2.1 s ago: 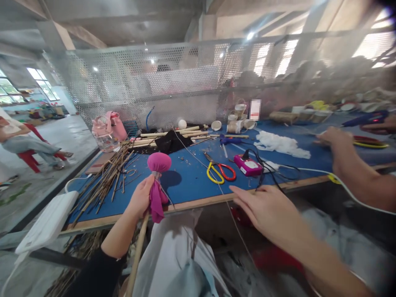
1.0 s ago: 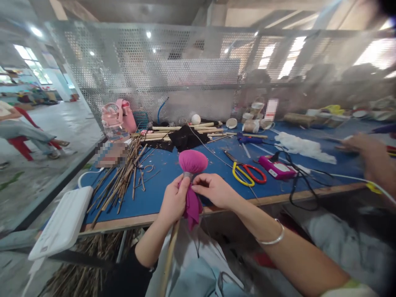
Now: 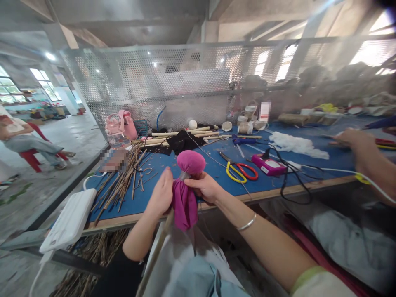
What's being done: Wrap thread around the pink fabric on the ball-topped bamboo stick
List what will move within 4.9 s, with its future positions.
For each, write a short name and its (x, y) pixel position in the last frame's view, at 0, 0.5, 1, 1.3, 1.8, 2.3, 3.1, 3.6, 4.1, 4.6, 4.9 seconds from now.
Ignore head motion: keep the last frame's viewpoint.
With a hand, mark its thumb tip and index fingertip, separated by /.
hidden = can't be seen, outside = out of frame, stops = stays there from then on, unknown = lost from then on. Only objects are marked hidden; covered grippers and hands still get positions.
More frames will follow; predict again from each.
ball-topped bamboo stick with pink fabric: (183, 191) (185, 188) (187, 190) (188, 190) (187, 194) (185, 194) (178, 196) (180, 196) (176, 180) (176, 185) (176, 187)
thin grey thread: (187, 183) (186, 182) (191, 183) (191, 185) (191, 187) (195, 191) (191, 187) (188, 185) (185, 174) (189, 179) (190, 181)
left hand: (170, 168)/(166, 161) (186, 184)/(182, 174) (187, 186)/(185, 175) (187, 186)/(186, 175) (184, 188)/(179, 170) (188, 184)/(181, 169) (186, 198)/(183, 208) (174, 194)/(181, 205) (177, 179)/(178, 190) (174, 178)/(178, 193) (173, 180)/(176, 196)
right hand: (184, 181)/(185, 178) (184, 181)/(184, 179) (190, 183)/(194, 185) (191, 184)/(197, 187) (190, 187)/(198, 188) (186, 191)/(187, 181) (189, 187)/(195, 192) (187, 185)/(185, 184) (184, 174)/(184, 173) (189, 180)/(194, 185) (189, 182)/(195, 187)

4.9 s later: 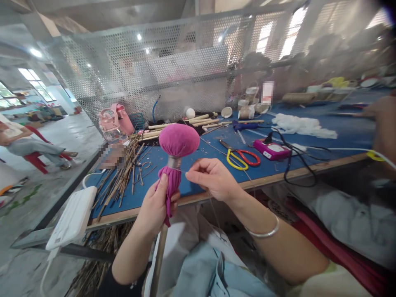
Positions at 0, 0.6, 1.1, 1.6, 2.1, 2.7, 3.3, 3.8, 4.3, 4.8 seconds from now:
ball-topped bamboo stick with pink fabric: (172, 180) (180, 188) (180, 182) (168, 185) (177, 193) (182, 181) (178, 181) (178, 183) (180, 175) (175, 176)
thin grey thread: (185, 173) (191, 181) (183, 177) (184, 177) (188, 183) (188, 174) (191, 171) (188, 174) (187, 171) (182, 169)
left hand: (168, 173)/(173, 189) (180, 182)/(187, 201) (190, 181)/(187, 173) (177, 183)/(174, 195) (174, 205)/(180, 208) (189, 175)/(191, 175) (175, 180)/(178, 193) (180, 185)/(185, 202) (187, 170)/(184, 159) (185, 181)/(181, 187)
right hand: (184, 175)/(192, 179) (190, 179)/(182, 178) (179, 179)/(179, 173) (185, 178)/(190, 181) (187, 185)/(177, 180) (184, 175)/(182, 168) (192, 170)/(200, 173) (187, 172)/(183, 173) (175, 175)/(177, 168) (179, 171)/(183, 169)

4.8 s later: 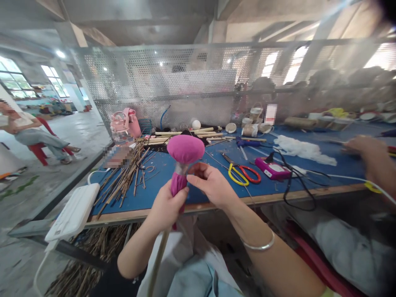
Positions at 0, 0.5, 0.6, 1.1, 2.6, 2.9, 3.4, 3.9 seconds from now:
ball-topped bamboo stick with pink fabric: (179, 182) (183, 190) (186, 193) (182, 181) (181, 186) (188, 182) (183, 180) (183, 188)
thin grey thread: (187, 177) (192, 182) (196, 186) (187, 178) (191, 177) (198, 180) (191, 174) hidden
left hand: (188, 188)/(184, 193) (185, 202)/(184, 208) (183, 202)/(184, 209) (180, 176)/(169, 161) (182, 167)/(180, 165) (200, 173)/(194, 169) (184, 186)/(183, 181) (194, 188)/(191, 186)
right hand: (186, 178)/(188, 177) (192, 182)/(191, 180) (194, 184)/(188, 183) (185, 175)/(186, 177) (189, 178)/(191, 179) (190, 175)/(191, 175) (190, 173)/(193, 175) unknown

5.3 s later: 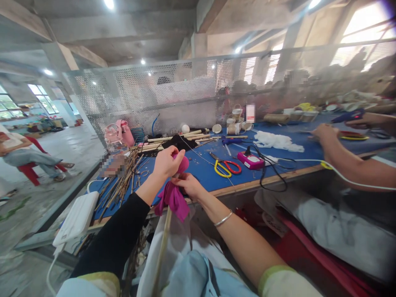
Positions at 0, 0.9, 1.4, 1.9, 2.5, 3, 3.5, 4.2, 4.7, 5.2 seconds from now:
ball-topped bamboo stick with pink fabric: (172, 192) (176, 181) (174, 191) (173, 194) (179, 180) (174, 188) (175, 185) (170, 181) (173, 182) (176, 177)
left hand: (184, 151)/(181, 156) (181, 181)/(174, 172) (176, 172)/(168, 162) (179, 159)/(176, 156) (184, 183)/(178, 171) (178, 167)/(184, 173) unknown
right hand: (171, 180)/(176, 181) (177, 175)/(178, 175) (172, 178)/(175, 182) (171, 180)/(170, 179) (173, 171)/(178, 178) (169, 176)/(171, 177) (172, 176)/(172, 178) (179, 173)/(185, 176) (181, 175)/(178, 175) (175, 172)/(174, 174)

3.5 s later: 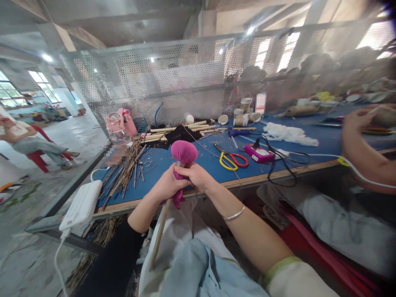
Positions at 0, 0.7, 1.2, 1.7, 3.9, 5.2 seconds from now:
thin grey thread: (184, 167) (183, 166) (185, 168) (182, 165) (186, 174) (179, 178)
right hand: (175, 168)/(175, 169) (182, 165)/(189, 168) (184, 167)/(182, 166) (179, 164)/(177, 166) (186, 171)/(192, 177) (175, 178)/(174, 177)

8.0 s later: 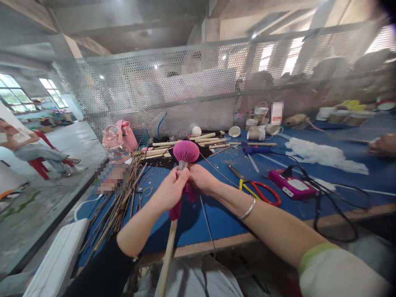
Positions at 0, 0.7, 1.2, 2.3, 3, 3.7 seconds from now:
ball-topped bamboo stick with pink fabric: (179, 186) (182, 185) (186, 185) stops
thin grey thread: (202, 206) (202, 202) (208, 205) (213, 205) (216, 206) (218, 208)
left hand: (185, 167)/(188, 169) (180, 168)/(186, 172) (181, 166)/(191, 176) (189, 176)/(193, 187) (196, 174)/(190, 170) (193, 180)/(186, 192)
right hand: (175, 173)/(178, 174) (179, 175)/(179, 176) (180, 172)/(183, 174) (194, 172)/(191, 168) (187, 172)/(191, 178) (194, 175)/(192, 173)

